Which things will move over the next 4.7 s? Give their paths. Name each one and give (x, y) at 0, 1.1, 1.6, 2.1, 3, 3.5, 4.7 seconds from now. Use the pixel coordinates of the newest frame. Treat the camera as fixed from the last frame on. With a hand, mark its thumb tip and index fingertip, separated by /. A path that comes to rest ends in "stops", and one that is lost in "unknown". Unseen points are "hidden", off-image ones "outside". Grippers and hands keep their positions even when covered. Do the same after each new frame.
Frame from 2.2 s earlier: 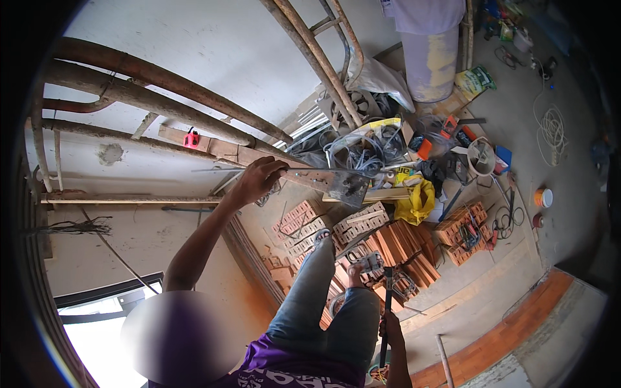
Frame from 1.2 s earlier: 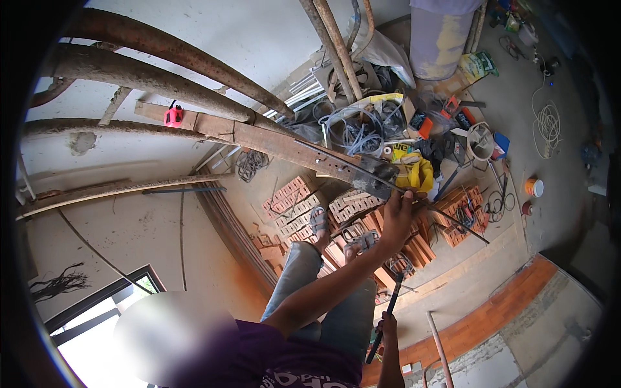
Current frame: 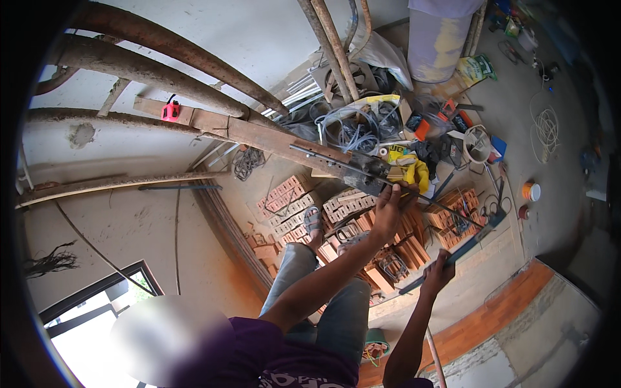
steel rebar rod: (390, 182) (398, 188) (395, 186) (386, 183) (395, 187) (395, 189) (388, 196)
blue rebar bending wrench: (458, 254) (463, 223) (460, 242) (470, 183) (416, 145) (413, 141) (432, 148)
left hand: (398, 185)/(405, 185) (304, 156)/(313, 147) (303, 157)/(311, 146) (304, 159)/(310, 148) (307, 157)/(312, 146) (306, 156)/(311, 147) (352, 199)/(361, 181)
right hand: (445, 250)/(438, 257) (458, 209)/(450, 219) (460, 253)/(447, 259) (474, 202)/(478, 199) (432, 138)/(439, 117) (428, 136)/(428, 114) (437, 155)/(444, 135)

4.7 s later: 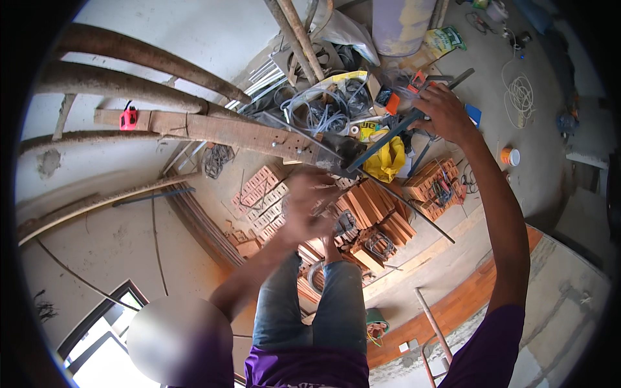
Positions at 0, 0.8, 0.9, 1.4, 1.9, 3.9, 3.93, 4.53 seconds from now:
steel rebar rod: (367, 176) (369, 175) (368, 175) (368, 181) (366, 182) (351, 183) stops
blue rebar bending wrench: (409, 120) (414, 120) (413, 120) (423, 138) (419, 137) (420, 176) (420, 175) (413, 192)
left hand: (328, 184)/(336, 163) (392, 206)/(394, 203) (391, 205)/(407, 213) (388, 210)/(400, 228) (387, 211)/(406, 225) (350, 241)/(354, 261) (351, 242)/(354, 262) (343, 246)/(342, 270)
right hand: (415, 127)/(421, 105) (440, 106)/(446, 86) (438, 106)/(445, 85) (451, 133)/(460, 115) (448, 128)/(456, 112) (450, 184)/(460, 179) (450, 184)/(460, 179) (441, 203)/(454, 196)

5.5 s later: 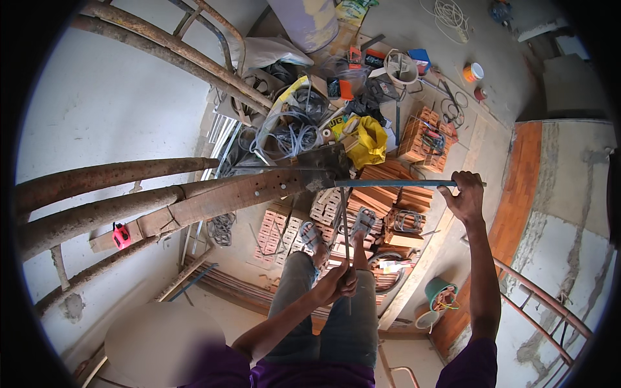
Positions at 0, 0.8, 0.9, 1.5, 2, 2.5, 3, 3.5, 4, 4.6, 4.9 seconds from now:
steel rebar rod: (343, 192) (341, 194) (341, 192) (340, 193) (349, 184) (341, 161) (343, 161) (347, 161) (343, 163) (353, 163) (353, 160)
blue rebar bending wrench: (412, 182) (413, 198) (415, 194) (382, 220) (384, 213) (345, 142) (342, 125) (445, 128) (427, 171) (446, 205) (425, 169)
left hand: (343, 258)/(345, 281) (332, 258)/(335, 279) (332, 260)/(339, 278) (273, 210)/(275, 199) (267, 198)/(260, 191) (303, 220)/(314, 213) (303, 215)/(314, 215) (303, 214)/(312, 219) (302, 216)/(312, 209) stops
right hand: (436, 189)/(456, 187) (436, 208)/(450, 206) (435, 207)/(448, 206) (334, 255)/(336, 252) (368, 256)/(368, 254) (403, 163)/(402, 152) (391, 154)/(395, 148) (456, 169)/(450, 180) (441, 203)/(437, 219) (441, 226)/(433, 231) (435, 200)/(444, 209)

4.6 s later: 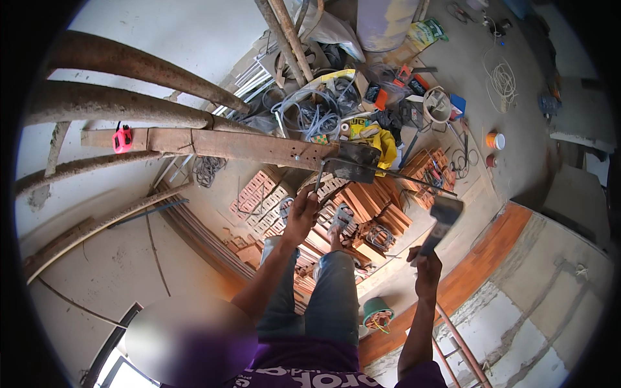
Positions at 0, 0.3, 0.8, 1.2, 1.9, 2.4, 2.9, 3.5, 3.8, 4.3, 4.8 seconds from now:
blue rebar bending wrench: (433, 239) (429, 203) (480, 190) (479, 188) (472, 179) (486, 180) (424, 143) (396, 118) (407, 115) (404, 117) (416, 127)
left hand: (314, 195)/(321, 193) (312, 193)/(318, 193) (315, 192)/(319, 186) (315, 191)/(320, 193) (314, 192)/(319, 191) (316, 192)/(318, 183) (313, 192)/(318, 194) (316, 193)/(320, 187) (315, 191)/(317, 185) (312, 190)/(314, 186) (309, 183)/(312, 181)
right hand: (424, 253)/(412, 254) (425, 231)/(427, 241) (457, 192)/(451, 196) (455, 189)/(451, 192) (452, 188)/(450, 190) (475, 195)/(462, 197) (459, 148)/(464, 141) (415, 104)/(414, 82) (416, 109)/(415, 88) (420, 111)/(420, 92) (427, 123)/(427, 102)

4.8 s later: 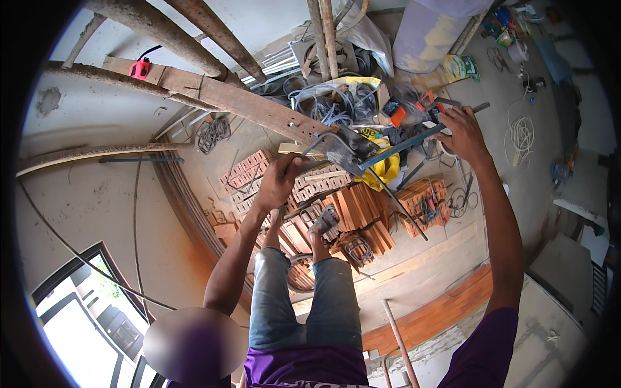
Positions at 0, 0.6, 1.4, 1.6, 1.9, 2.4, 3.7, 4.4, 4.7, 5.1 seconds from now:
steel rebar rod: (371, 173) (367, 177) (365, 175) (364, 176) (364, 176) (364, 175) (357, 181) (343, 181) (344, 180) (348, 177)
blue rebar bending wrench: (423, 137) (424, 144) (428, 152) (427, 152) (428, 154) (426, 149) (414, 197) (386, 221) (384, 222) (396, 212)
left hand: (299, 160)/(304, 161) (296, 162)/(300, 165) (298, 162)/(302, 164) (298, 162)/(302, 164) (297, 162)/(302, 164) (297, 160)/(303, 161) (295, 164)/(287, 179) (291, 164)/(284, 181) (291, 164)/(286, 180) (293, 160)/(288, 176)
right hand: (435, 136)/(440, 115) (435, 146)/(446, 125) (437, 159)/(446, 143) (434, 159)/(445, 142) (437, 160)/(448, 144) (437, 153)/(448, 140) (446, 209)/(459, 210) (408, 246)/(420, 253) (406, 249)/(417, 257) (421, 237)/(433, 245)

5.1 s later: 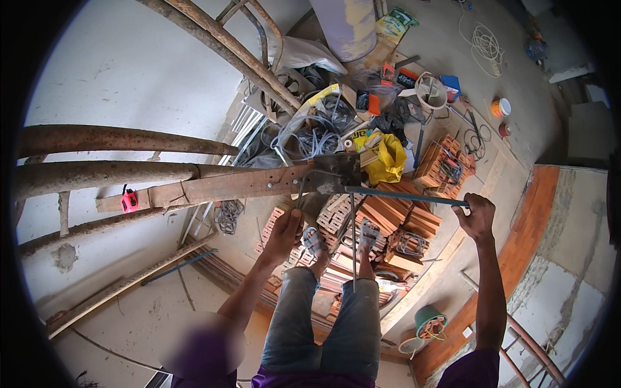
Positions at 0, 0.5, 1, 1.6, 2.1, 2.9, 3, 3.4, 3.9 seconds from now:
steel rebar rod: (352, 196) (352, 198) (348, 200) (338, 198) (329, 203) (429, 239) (435, 252) (420, 254) (414, 252)
blue rebar bending wrench: (417, 197) (411, 206) (402, 227) (401, 221) (344, 242) (424, 265) (425, 268) (406, 266) (401, 260)
left hand: (296, 210)/(300, 226) (293, 211)/(297, 227) (295, 212)/(299, 227) (290, 211)/(295, 221) (281, 208)/(288, 219) (401, 241)/(400, 234) (413, 242)/(409, 237) (411, 237)/(412, 234) (404, 233)/(407, 231)
right hand: (453, 207)/(468, 206) (446, 221)/(460, 222) (428, 251)/(440, 260) (432, 246)/(445, 250) (338, 275)/(341, 270) (391, 274)/(386, 286) (395, 271)/(392, 278) (394, 251)/(389, 252) (388, 247)/(386, 249)

